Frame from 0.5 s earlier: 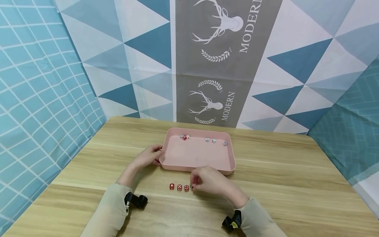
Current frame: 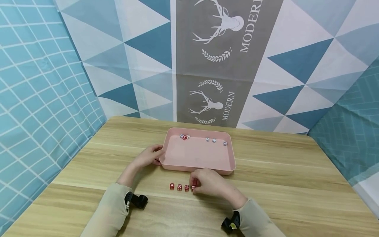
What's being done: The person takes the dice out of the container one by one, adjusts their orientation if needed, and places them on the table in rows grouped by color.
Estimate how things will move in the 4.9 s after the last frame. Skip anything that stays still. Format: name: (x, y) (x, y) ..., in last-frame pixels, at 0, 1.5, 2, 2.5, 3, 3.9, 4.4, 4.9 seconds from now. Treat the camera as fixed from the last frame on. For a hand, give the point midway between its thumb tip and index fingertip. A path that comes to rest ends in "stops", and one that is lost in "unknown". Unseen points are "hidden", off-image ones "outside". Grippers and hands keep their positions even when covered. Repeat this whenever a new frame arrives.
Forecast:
red die: (185, 138) (185, 138) (185, 138) (185, 138) (185, 138) (185, 140) (188, 143) (191, 145)
right hand: (188, 192) (189, 152) (187, 145) (182, 141) stops

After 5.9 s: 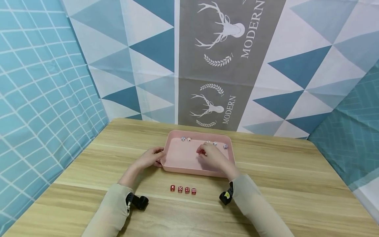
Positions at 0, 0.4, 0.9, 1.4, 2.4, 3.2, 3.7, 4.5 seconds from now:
red die: (201, 152) (203, 157) (204, 163) (206, 170) (203, 186) (202, 190) stops
right hand: (195, 155) (197, 158) (200, 163) (202, 172) (197, 190) (196, 194) (207, 175) (219, 157)

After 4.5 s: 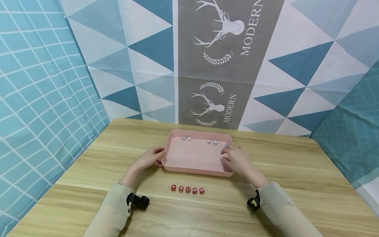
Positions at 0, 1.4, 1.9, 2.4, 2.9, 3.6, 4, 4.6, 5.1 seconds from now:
white die: (226, 145) hidden (224, 150) (222, 153) (218, 157) hidden hidden (191, 178) (178, 188)
right hand: (220, 157) (220, 148) (221, 151) (219, 155) (212, 159) (202, 168) (195, 173) (184, 184) (171, 192)

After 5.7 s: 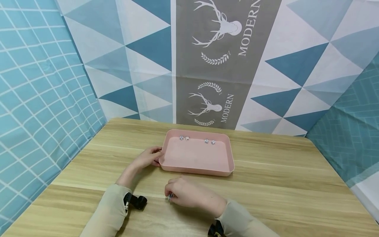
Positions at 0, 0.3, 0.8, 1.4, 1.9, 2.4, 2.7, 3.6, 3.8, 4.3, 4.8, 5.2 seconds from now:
white die: (213, 142) (213, 142) (213, 142) (213, 142) (213, 142) (213, 142) (213, 142) (213, 143) (213, 144) (213, 148) (212, 153) (210, 156)
right hand: (164, 201) (163, 203) (163, 199) (183, 173) (200, 158) (208, 150) (209, 146) (210, 147) (209, 148) (211, 151) (209, 154) (206, 158)

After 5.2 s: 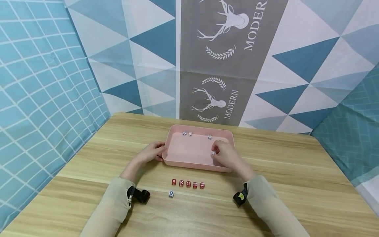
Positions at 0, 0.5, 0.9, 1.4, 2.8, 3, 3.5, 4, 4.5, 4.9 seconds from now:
white die: (213, 153) (207, 155) (200, 161) (193, 172) (180, 195) stops
right hand: (210, 154) (202, 156) (196, 162) (187, 173) (174, 196) (175, 194) (184, 178) (200, 159) (206, 149) (208, 144)

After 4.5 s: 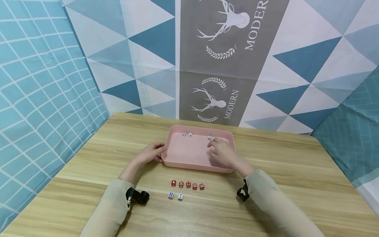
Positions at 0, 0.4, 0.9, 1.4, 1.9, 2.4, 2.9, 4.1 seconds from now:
white die: (210, 138) (210, 138) (210, 138) (213, 145) (213, 146) (213, 150) (212, 154) (203, 168)
right hand: (206, 150) (208, 145) (207, 143) (210, 146) (209, 148) (209, 152) (207, 155) (199, 170)

